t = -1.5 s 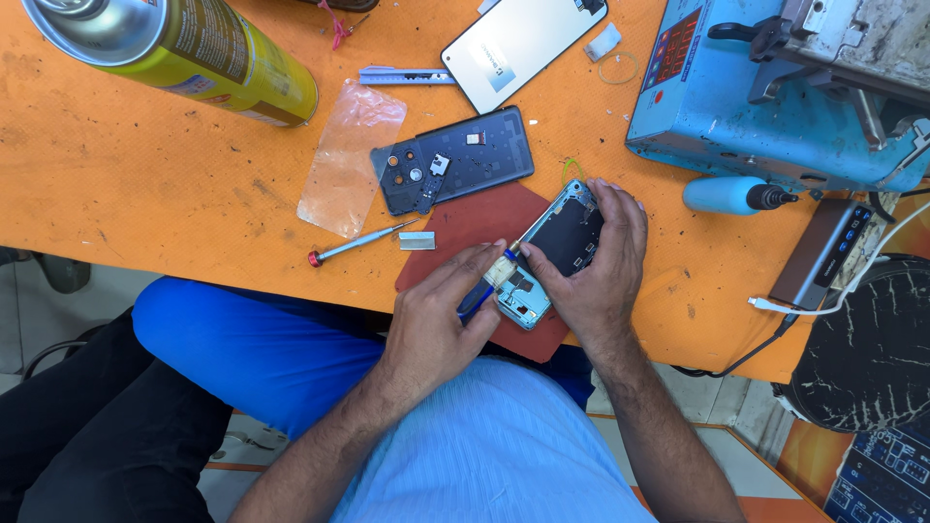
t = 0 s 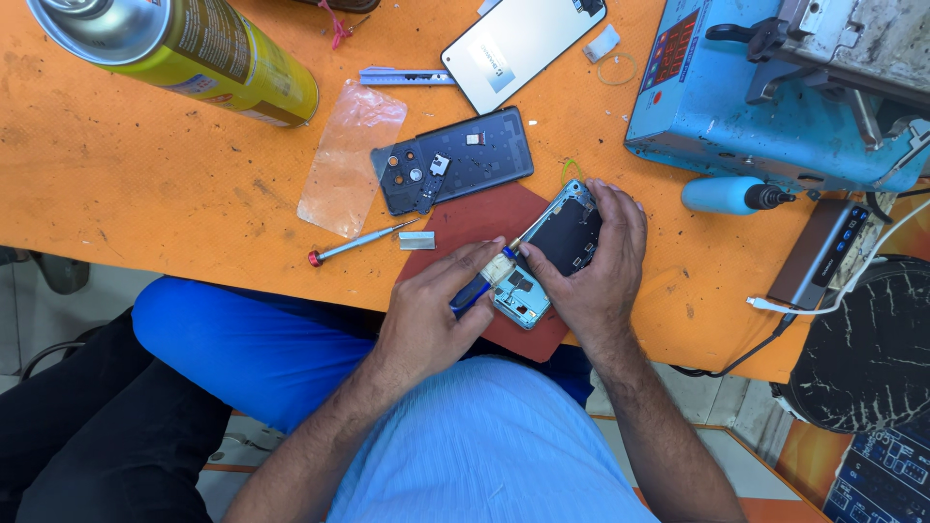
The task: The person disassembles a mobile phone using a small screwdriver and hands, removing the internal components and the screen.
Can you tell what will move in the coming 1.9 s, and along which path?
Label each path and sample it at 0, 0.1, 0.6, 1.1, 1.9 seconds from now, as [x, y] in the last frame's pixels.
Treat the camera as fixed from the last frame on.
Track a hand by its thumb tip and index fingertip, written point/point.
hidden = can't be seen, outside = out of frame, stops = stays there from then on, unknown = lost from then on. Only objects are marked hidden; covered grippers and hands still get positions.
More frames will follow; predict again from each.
blue rotary tool with taped handle and thin metal shaft: [491, 275] [491, 275] [483, 282] [482, 284] [438, 406]
left hand: [486, 300]/[497, 237] [487, 300]/[498, 237] [477, 307]/[487, 245] [477, 306]/[484, 246] [427, 444]/[454, 382]
right hand: [522, 250]/[595, 183] [522, 250]/[593, 183] [521, 251]/[592, 184] [520, 250]/[593, 185] [551, 373]/[566, 362]

